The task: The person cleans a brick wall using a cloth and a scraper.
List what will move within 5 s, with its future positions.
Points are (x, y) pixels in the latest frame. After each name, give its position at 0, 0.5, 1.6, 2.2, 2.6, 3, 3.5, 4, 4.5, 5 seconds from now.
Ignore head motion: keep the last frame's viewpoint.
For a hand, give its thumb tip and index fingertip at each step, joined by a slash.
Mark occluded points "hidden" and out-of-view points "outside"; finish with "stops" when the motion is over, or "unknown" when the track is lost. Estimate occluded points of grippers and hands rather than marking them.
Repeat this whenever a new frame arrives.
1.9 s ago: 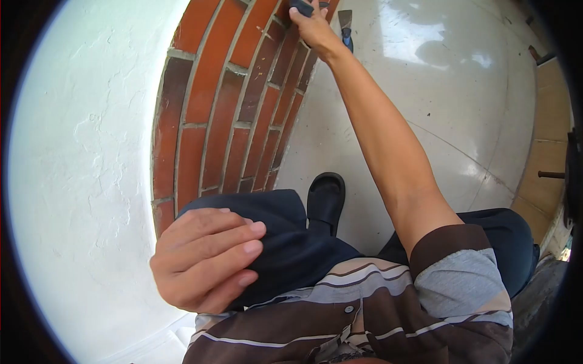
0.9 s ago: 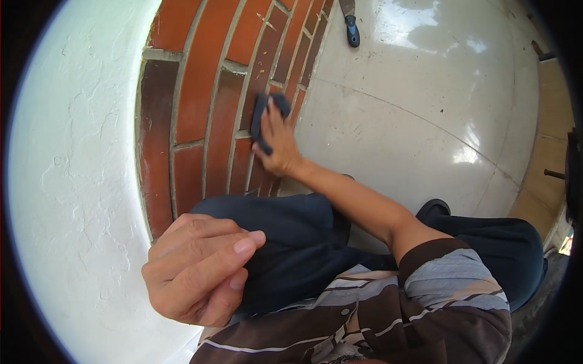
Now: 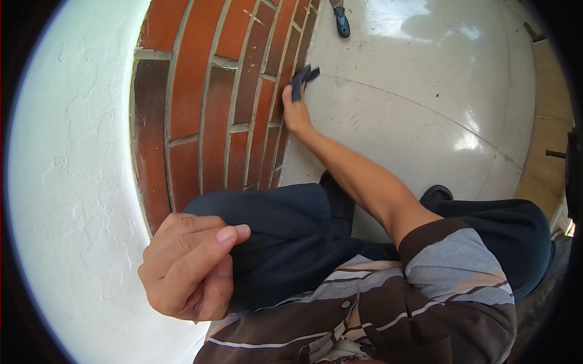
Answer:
dark cloth with red stripe: (302, 80) (262, 40) (164, 91) (161, 161) (174, 14) (239, 25) (286, 140) (301, 59) (275, 70) (257, 83)
left hand: (220, 253)/(234, 231) (234, 268)/(241, 240) (240, 249)/(255, 217) (249, 246)/(273, 208) (248, 250)/(258, 217) (237, 270)/(241, 237) (236, 267)/(246, 244) (234, 276)/(240, 253) (231, 279)/(234, 262) (237, 283)/(237, 268)
right hand: (284, 89)/(299, 82) (237, 75)/(257, 45) (178, 153)/(151, 118) (176, 182)/(146, 187) (153, 75)/(145, 26) (224, 64)/(233, 32) (267, 151)/(286, 137) (288, 66)/(300, 57) (251, 96)/(278, 69) (237, 129)/(245, 91)

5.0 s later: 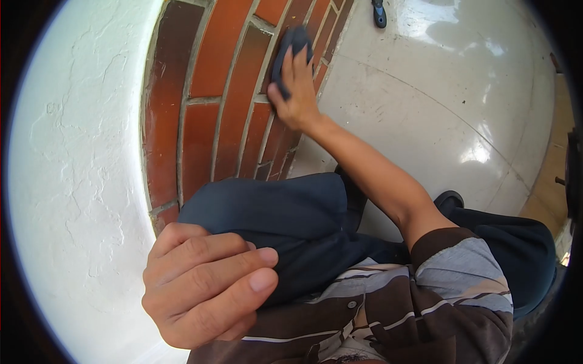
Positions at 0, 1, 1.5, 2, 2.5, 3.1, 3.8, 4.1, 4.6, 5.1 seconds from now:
dark cloth with red stripe: (291, 55) (231, 144) (192, 145) outside (307, 131) (296, 82) outside outside (324, 14) outside
left hand: (268, 279)/(274, 262) (227, 275)/(261, 269) (244, 266)/(273, 248) (262, 251)/(299, 223) (317, 258)/(387, 234) (318, 239)/(402, 222) (376, 174)/(376, 160) outside outside outside
right hand: (262, 100)/(276, 60) (247, 180)/(229, 182) (204, 177)/(174, 177) (303, 13)/outside (292, 114)/(303, 122) (283, 42)/(286, 79) outside outside outside (374, 21)/(378, 11)

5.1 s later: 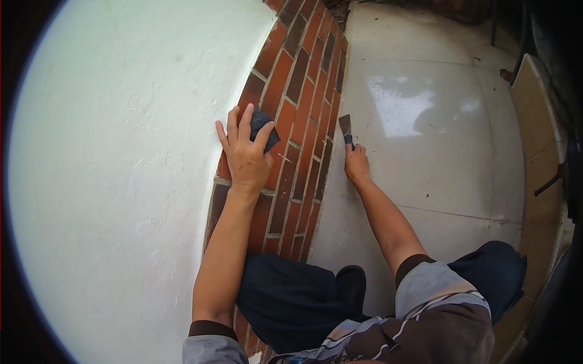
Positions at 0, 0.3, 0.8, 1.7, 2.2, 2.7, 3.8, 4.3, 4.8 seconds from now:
dark cloth with red stripe: (262, 129) (263, 128) (263, 124) (265, 123) stops
scraper with blue-black handle: (348, 136) (357, 134) (296, 22) (287, 58) (290, 41) (287, 47) (287, 43) (289, 38) (291, 34)
left hand: (264, 146)/(270, 125) (261, 142)/(266, 120) (264, 142)/(266, 119) (266, 138)/(267, 116) stops
right hand: (347, 158)/(349, 149) (349, 148)/(361, 139) (308, 26)/(302, 33) (289, 68)/(292, 60) (294, 51)/(293, 51) (295, 52)/(293, 54) (297, 49)/(294, 50) (297, 44)/(295, 46) (299, 41)/(297, 44)

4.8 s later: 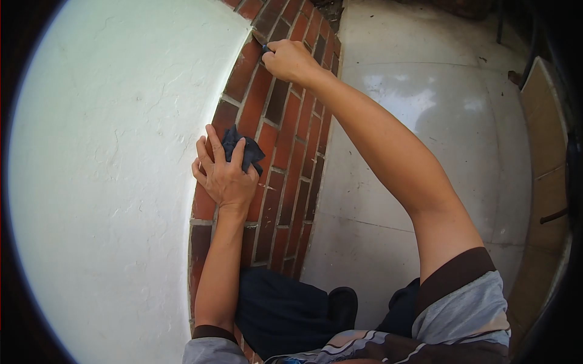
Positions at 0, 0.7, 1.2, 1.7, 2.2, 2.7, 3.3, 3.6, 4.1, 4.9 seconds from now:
scraper with blue-black handle: (264, 48) (263, 54) (262, 58) (264, 56) (263, 56) (264, 54) (262, 61) (261, 62) (257, 67) (253, 75)
right hand: (271, 57)/(272, 59) (270, 64)/(270, 59) (269, 70)/(270, 59) (269, 75)/(271, 57) (267, 76)/(269, 57) (268, 71)/(271, 60) (268, 73)/(269, 67) (267, 75)/(267, 70) (265, 77)/(265, 72) (260, 92)/(261, 80)

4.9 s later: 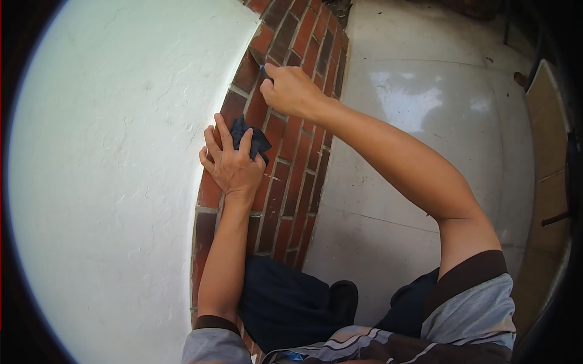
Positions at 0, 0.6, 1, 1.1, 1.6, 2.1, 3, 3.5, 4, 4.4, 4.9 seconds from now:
dark cloth with red stripe: (251, 141) (244, 137) (246, 136) (247, 138) (241, 126) (243, 135) hidden hidden (262, 204) (252, 237) (244, 243)
scraper with blue-black handle: (261, 67) (251, 102) (256, 109) (257, 118) (233, 123) (228, 111) (234, 131) (230, 135) (226, 145) (222, 191) (219, 213)
left hand: (251, 154)/(250, 134) (253, 153)/(251, 132) (253, 155)/(250, 133) (253, 155)/(250, 133) (255, 146)/(240, 126) (256, 148)/(248, 134) (259, 154)/(253, 148) (261, 152)/(253, 147) (265, 178)/(265, 172) (252, 217)/(253, 210) (242, 224)/(240, 214)
right hand: (268, 83)/(269, 72) (259, 127)/(265, 102) (268, 139)/(271, 108) (269, 148)/(272, 116) (230, 144)/(246, 140) (239, 140)/(247, 112) (244, 159)/(247, 124) (240, 162)/(243, 125) (237, 174)/(238, 136) (236, 220)/(231, 182) (234, 239)/(228, 199)

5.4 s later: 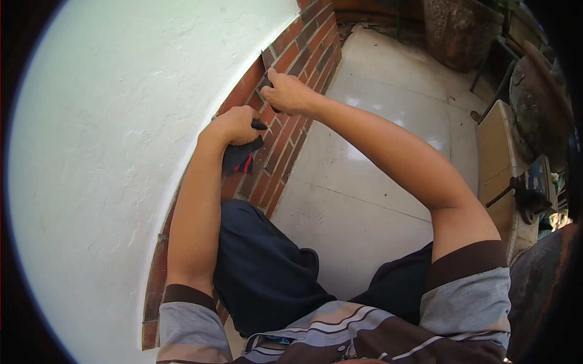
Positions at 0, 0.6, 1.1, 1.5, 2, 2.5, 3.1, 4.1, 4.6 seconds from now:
dark cloth with red stripe: (242, 155) (266, 90) (262, 91) (262, 88) (263, 92) (265, 94) (269, 83) (264, 78) (310, 60)
scraper with blue-black handle: (270, 70) (349, 63) (369, 108) (367, 112) (353, 105) (413, 109) (392, 69) (332, 26) (318, 39)
left hand: (251, 134)/(254, 124) (257, 84)/(271, 67) (255, 86)/(263, 72) (257, 87)/(263, 75) (256, 88)/(263, 78) (256, 83)/(266, 69) (262, 79)/(270, 63) (262, 81)/(269, 59) (297, 51)/(304, 33)
right hand: (267, 91)/(273, 84) (350, 72)/(351, 70) (381, 107)/(376, 105) (377, 111)/(376, 110) (361, 107)/(360, 106) (419, 117)/(422, 115) (402, 71)/(407, 66) (321, 22)/(322, 26) (307, 38)/(306, 45)

